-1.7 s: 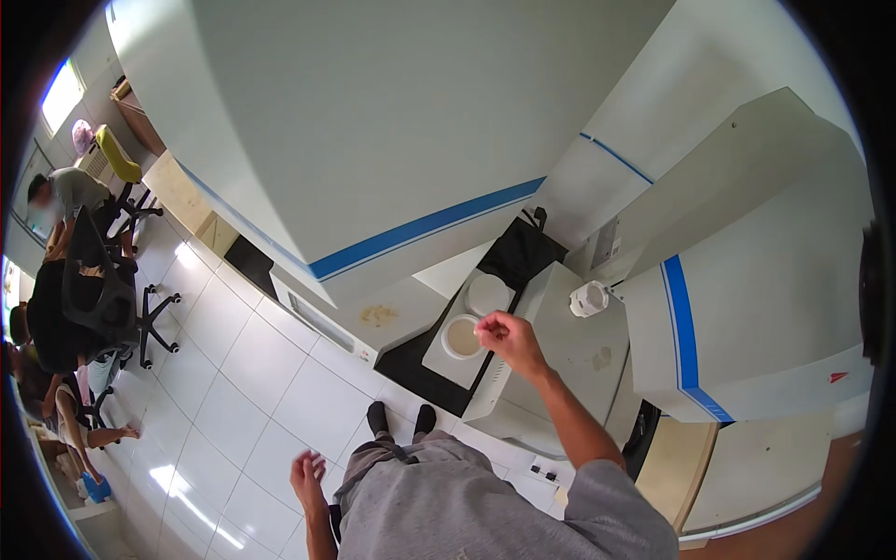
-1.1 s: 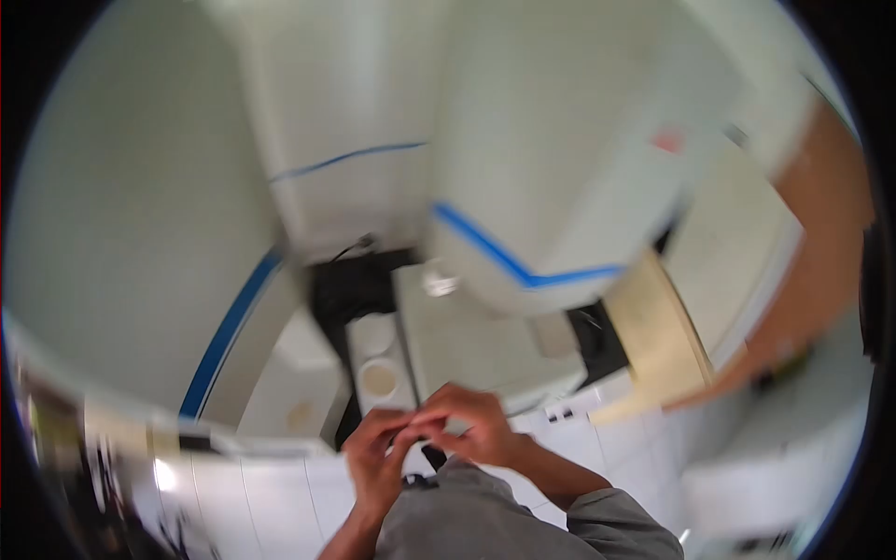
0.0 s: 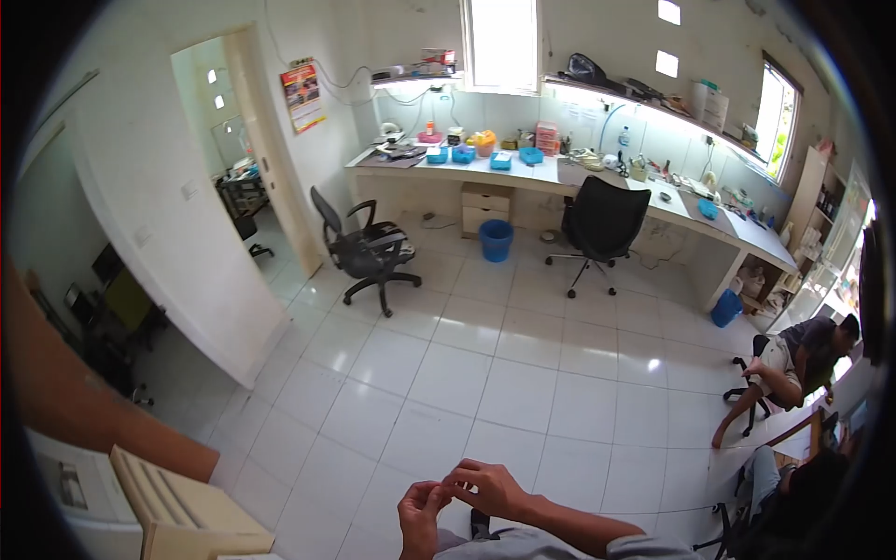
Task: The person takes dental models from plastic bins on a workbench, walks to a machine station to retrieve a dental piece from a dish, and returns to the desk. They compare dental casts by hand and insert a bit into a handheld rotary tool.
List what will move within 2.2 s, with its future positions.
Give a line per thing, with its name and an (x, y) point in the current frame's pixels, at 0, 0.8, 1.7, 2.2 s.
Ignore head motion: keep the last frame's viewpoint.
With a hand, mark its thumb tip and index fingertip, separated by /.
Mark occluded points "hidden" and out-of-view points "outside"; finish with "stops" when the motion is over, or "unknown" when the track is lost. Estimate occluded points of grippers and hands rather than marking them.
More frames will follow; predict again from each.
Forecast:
left hand: (438, 487)/(437, 484) (452, 249)/(456, 252) (419, 210)/(420, 213) (379, 202)/(369, 199)
right hand: (449, 489)/(447, 485) (458, 245)/(456, 239) (443, 151)/(443, 152) (407, 159)/(406, 160)

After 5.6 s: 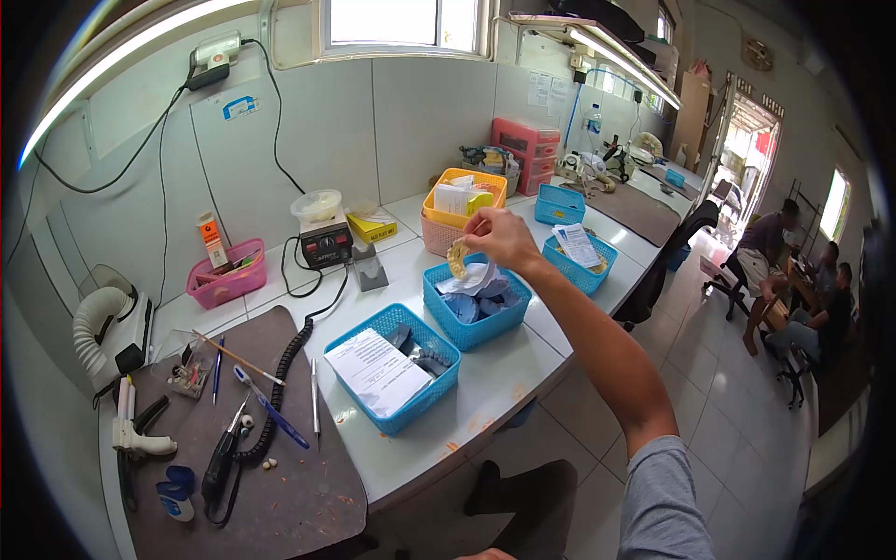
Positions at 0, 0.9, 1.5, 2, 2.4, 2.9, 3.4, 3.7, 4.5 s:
yellow dental cast: (456, 258) (426, 442) (400, 497) (177, 456) (164, 421) (180, 423) (203, 430) stops
small dental crown: (273, 462) (273, 462) (273, 462) (273, 462) (253, 442) (227, 411) (229, 433) stops
left hand: outside (413, 439)/(403, 382) (406, 481)/(409, 436) (185, 469)/(164, 423) (171, 416)/(184, 379) (207, 438)/(193, 395) (229, 448)/(211, 409) stops
right hand: (465, 236)/(470, 229) (457, 360)/(446, 342) (443, 425)/(429, 394) (283, 471)/(275, 466) (268, 459)/(268, 454) (228, 414)/(225, 405) (226, 436)/(228, 420) (226, 435)/(230, 417) (228, 434)/(232, 428)

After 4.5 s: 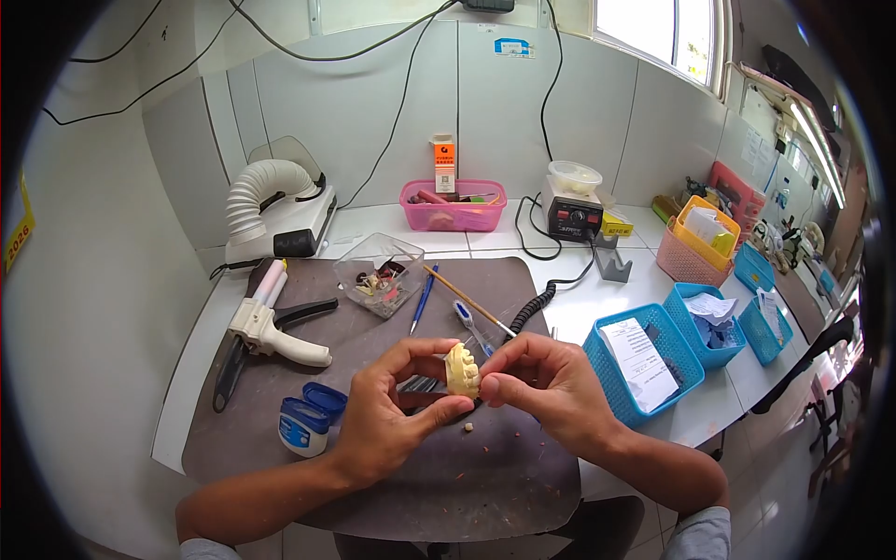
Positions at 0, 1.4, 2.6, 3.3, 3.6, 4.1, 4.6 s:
yellow dental cast: (462, 372) (468, 378) (455, 384) (461, 388) (462, 393) (469, 405) (472, 411)
left hand: (471, 403)/(458, 343) (452, 376)/(458, 338) (441, 375)/(457, 353) (446, 380)/(464, 359) (448, 384)/(466, 362) (449, 401)/(475, 373) (457, 407)/(480, 379)
right hand: (488, 381)/(483, 375) (494, 374)/(493, 341) (728, 291)/(728, 277) (724, 295)/(731, 293) (702, 318)/(703, 312) (714, 311)/(719, 303) (744, 301)/(729, 276)

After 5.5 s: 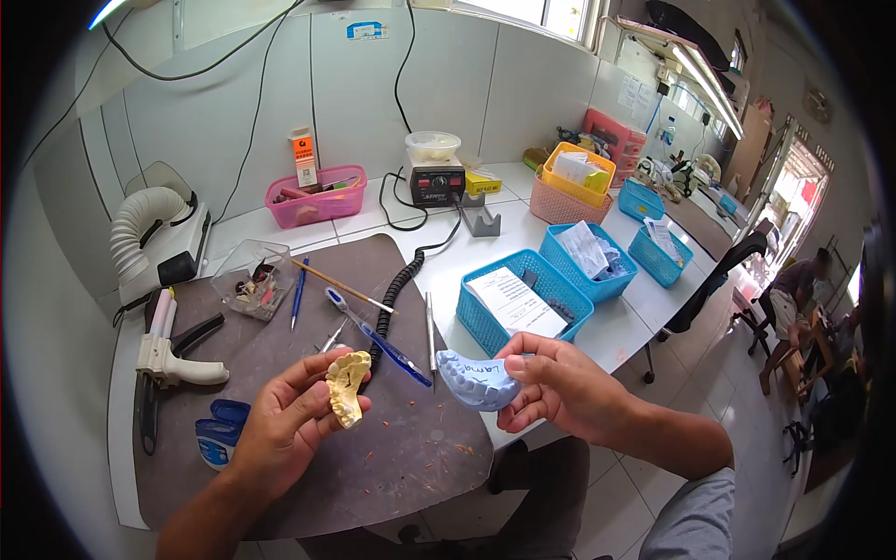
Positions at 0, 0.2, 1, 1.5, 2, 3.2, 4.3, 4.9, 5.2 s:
yellow dental cast: (346, 386) (344, 387) (337, 389) (275, 360) (260, 347) (286, 450) (348, 459) (357, 456) (357, 456)
blue dental cast: (477, 382) (474, 391) (636, 224) (577, 248) (618, 179) (583, 243) stops
crumpled paper slip: (582, 249) (582, 249) (582, 249) (593, 266) (626, 202) (599, 262) stops
blue plastic basket: (524, 304) (524, 304) (524, 304) (524, 304) (524, 304) (520, 286) (503, 258) stops
blue toothbrush: (378, 337) (378, 337) (378, 337) (378, 337) (378, 337) (378, 337) (372, 334) (402, 271) (394, 265)
right hand: (507, 357)/(500, 366) (504, 364)/(500, 379) (647, 214)/(651, 217) (584, 243)/(585, 232) (628, 176)/(629, 170) (547, 323)/(546, 311) (417, 375)/(402, 353) (449, 294)/(434, 279) (430, 279)/(425, 265)

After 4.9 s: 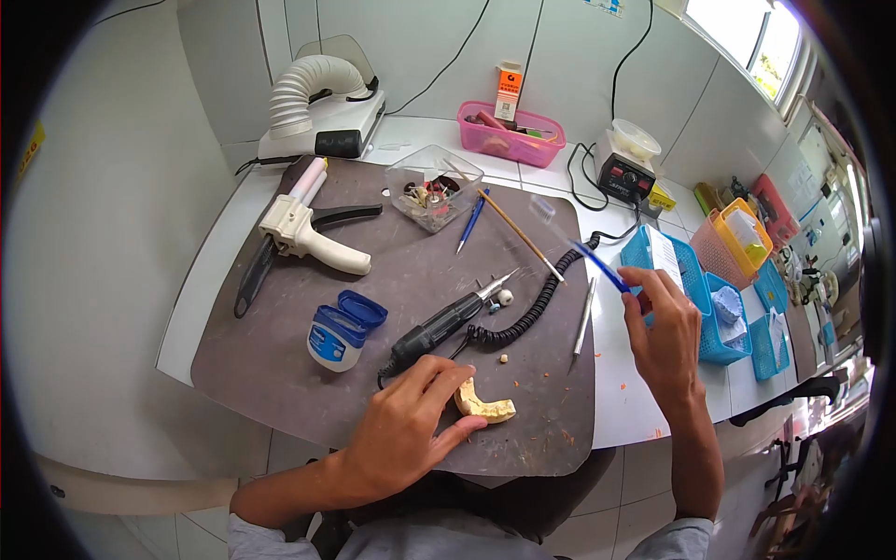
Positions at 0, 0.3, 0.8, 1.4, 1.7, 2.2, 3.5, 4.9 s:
blue toothbrush: (585, 249) (574, 238) (601, 237) stops
black handheld rotary tool: (445, 322) (445, 322) (472, 295) (577, 146) (669, 86) (520, 124) (434, 154) (682, 90)
thin metal rotary bit: (511, 273) (511, 273) (511, 273) (653, 95) (619, 75) (565, 49) (398, 55) hidden
left hand: (479, 424)/(472, 374) (464, 420)/(450, 366) (453, 333)/(442, 311) (575, 181)/(555, 127) (649, 139)/(618, 96) (511, 172)/(511, 141) (447, 191)/(433, 162) (641, 170)/(631, 133)
right hand: (630, 295)/(625, 276) (614, 272)/(615, 257) (549, 316)/(547, 299) (575, 164)/(561, 159) (674, 110)/(666, 87) (520, 379)/(506, 364) (696, 250)/(699, 234) (696, 116)/(648, 68)

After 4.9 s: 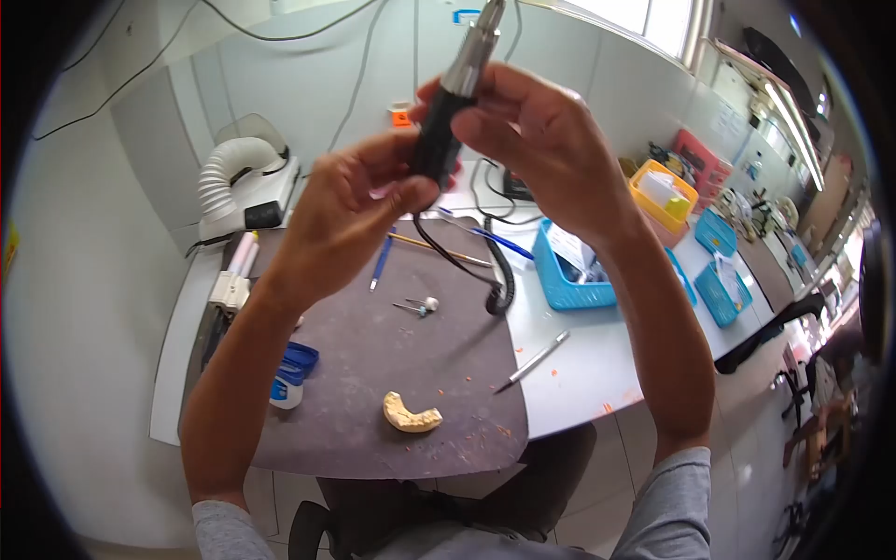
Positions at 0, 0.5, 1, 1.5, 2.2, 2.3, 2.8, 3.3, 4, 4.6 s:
black handheld rotary tool: (451, 101) (368, 119) (403, 53) (580, 135) (505, 361) (500, 367) (484, 375) (507, 393) stops
petroleum jelly jar with blue lid: (293, 375) (293, 375) (293, 375) (293, 375) (293, 375) (293, 375) (283, 368) (317, 375) (440, 227) hidden
left hand: (441, 185)/(445, 152) (408, 171)/(396, 149) (442, 97)/(425, 79) (518, 215)/(491, 124) (362, 346)/(349, 307) (337, 368)/(306, 304) (308, 404)/(248, 339) (353, 398)/(300, 361) outside unknown
right hand: (451, 122)/(428, 94) (565, 339)/(551, 329) (510, 299)/(523, 292) (551, 175)/(545, 100) (494, 380)/(488, 346) (489, 385)/(490, 357) (446, 371)/(452, 336) (322, 406)/(310, 332) (432, 234)/(440, 209) unknown

